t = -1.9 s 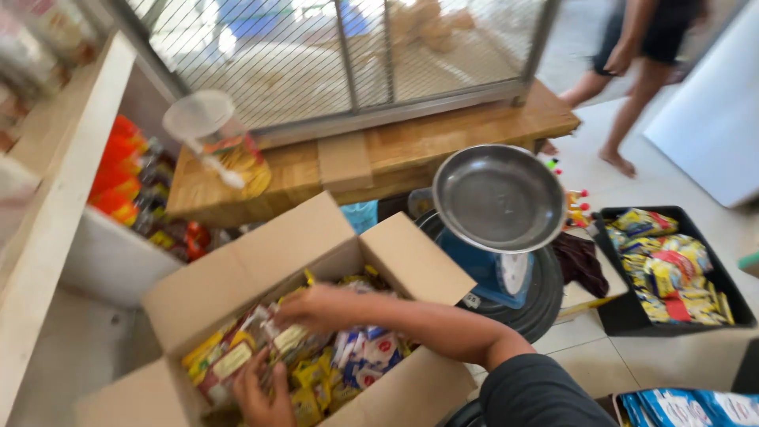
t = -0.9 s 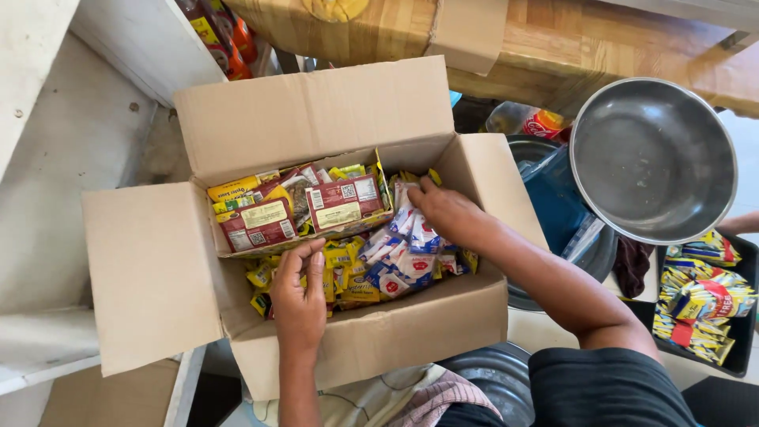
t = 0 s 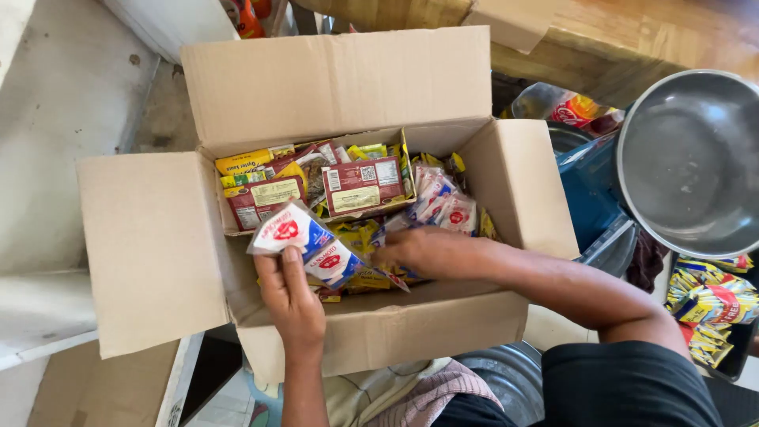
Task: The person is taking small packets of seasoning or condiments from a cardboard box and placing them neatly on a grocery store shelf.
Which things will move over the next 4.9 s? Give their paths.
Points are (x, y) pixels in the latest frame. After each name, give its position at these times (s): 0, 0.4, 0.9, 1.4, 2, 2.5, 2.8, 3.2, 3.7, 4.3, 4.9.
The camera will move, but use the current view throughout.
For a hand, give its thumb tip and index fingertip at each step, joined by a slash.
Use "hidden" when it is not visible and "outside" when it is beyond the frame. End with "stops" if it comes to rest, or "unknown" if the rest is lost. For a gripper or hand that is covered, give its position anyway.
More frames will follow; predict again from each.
white and blue Ajinomoto sachet strip: (307, 246) (321, 237) (330, 233) (340, 239) (324, 231) (323, 231) (322, 231) (331, 232) (308, 239) outside hidden
white and blue Ajinomoto sachet strip: hidden hidden (389, 244) (369, 250) (358, 239) (357, 241) (354, 241) (356, 239) (240, 341) outside hidden
white and blue Ajinomoto sachet strip: hidden hidden hidden hidden hidden (433, 206) (428, 213) (398, 306) (367, 251) (74, 390) hidden
left hand: (290, 251)/(291, 231) (308, 237)/(280, 216) (336, 245)/(335, 224) (361, 259)/(354, 251) (342, 246)/(334, 241) (343, 248)/(334, 243) (336, 246)/(331, 243) (341, 247)/(343, 244) (312, 262)/(333, 251) outside unknown
right hand: (396, 270)/(381, 261) (408, 274)/(411, 270) (407, 243)/(401, 246) (403, 239)/(395, 233) (465, 201)/(466, 200) (462, 208)/(465, 208) (449, 238)/(447, 226) (390, 259)/(379, 256) (340, 210)/(326, 200) (66, 397)/outside unknown

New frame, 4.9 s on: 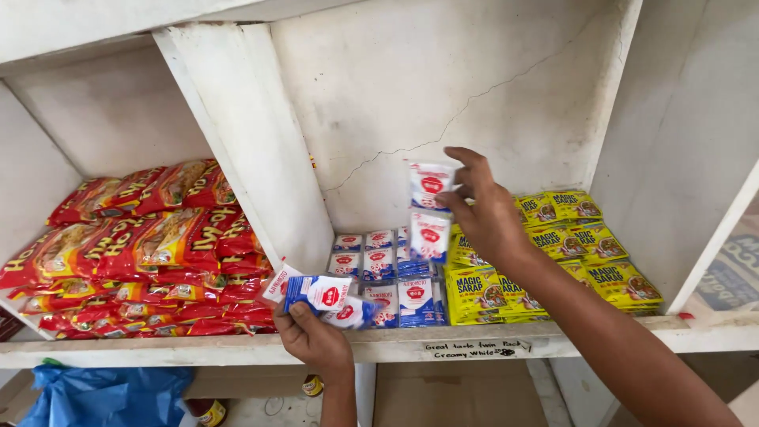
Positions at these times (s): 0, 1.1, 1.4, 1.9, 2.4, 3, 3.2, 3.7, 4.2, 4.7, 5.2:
white and blue Ajinomoto sachet strip: (311, 301) (340, 234) (344, 234) (352, 234) (318, 236) (324, 238) (354, 231) (372, 216) (390, 238) stops
white and blue Ajinomoto sachet strip: (318, 292) (352, 227) (358, 226) (363, 220) (383, 239) (386, 249) (389, 239) hidden hidden hidden hidden
white and blue Ajinomoto sachet strip: (432, 211) (414, 239) stops
left hand: (293, 306)/(296, 297) (337, 234)/(333, 227) (344, 233)/(338, 227) (356, 225)/(355, 223) (332, 249)/(308, 238) (328, 249)/(311, 237) (346, 236)/(337, 225) (348, 228)/(345, 214) (362, 247)/(370, 232) (384, 248)/(382, 248) (384, 242)/(383, 243)
right hand: (441, 196)/(452, 150) (415, 231)/(412, 219) (414, 237)/(407, 231) (371, 216)/(367, 208) (398, 224)/(390, 221) (393, 238)/(383, 235) (377, 198)/(367, 204) (383, 204)/(383, 207) (411, 213)/(415, 208) (405, 234)/(384, 226) (432, 229)/(431, 230)

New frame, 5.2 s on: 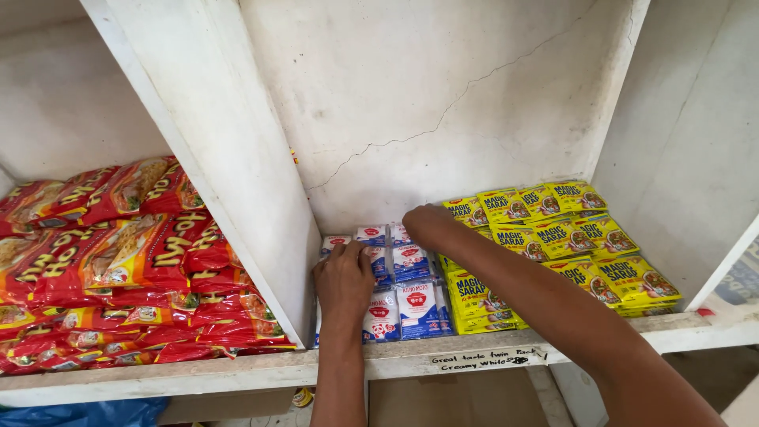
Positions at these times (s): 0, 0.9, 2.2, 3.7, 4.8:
left hand: (365, 250)/(364, 251) (366, 242)/(368, 235) outside outside outside
right hand: (417, 231)/(415, 232) (428, 253)/(426, 242) outside outside outside

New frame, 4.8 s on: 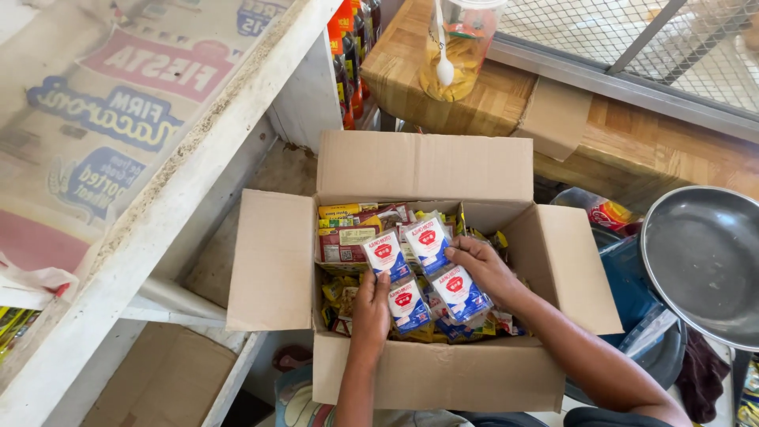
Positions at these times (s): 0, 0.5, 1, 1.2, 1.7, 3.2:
white and blue Ajinomoto sachet strip: (396, 282) (405, 276) (397, 275) (385, 272) (402, 266) (404, 262)
white and blue Ajinomoto sachet strip: (445, 268) (433, 267) (422, 266) (451, 244) (434, 254) (450, 245)
left hand: (385, 274)/(391, 268) (393, 270)/(405, 264) (405, 275)/(403, 262) (386, 266)/(389, 259) (403, 261)/(406, 255) (396, 256)/(404, 255)
right hand: (448, 252)/(443, 259) (417, 284)/(406, 275) (427, 260)/(432, 261) (455, 231)/(445, 231) (439, 242)/(436, 250) (453, 231)/(447, 235)

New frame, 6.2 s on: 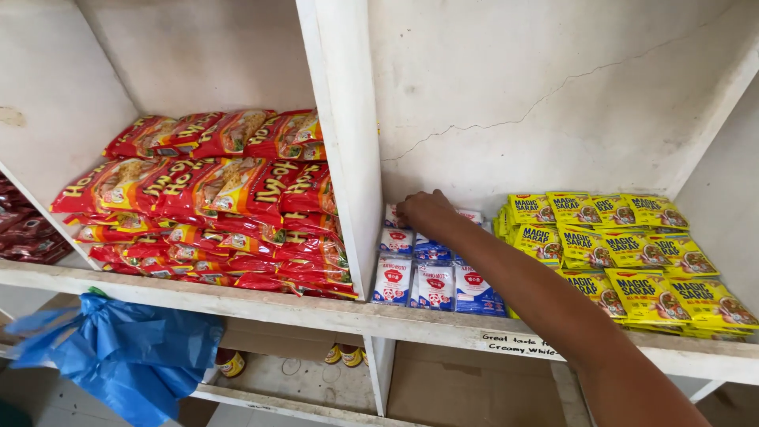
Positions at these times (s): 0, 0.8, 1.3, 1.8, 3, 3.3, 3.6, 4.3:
white and blue Ajinomoto sachet strip: hidden hidden (419, 272) (466, 169) (460, 226) stops
right hand: (401, 223)/(405, 222) (400, 226)/(400, 206) (441, 273)/(436, 273) (473, 162)/(480, 167) (456, 212)/(460, 217) (453, 224)/(463, 210) (461, 222)/(464, 204) (455, 220)/(450, 218)

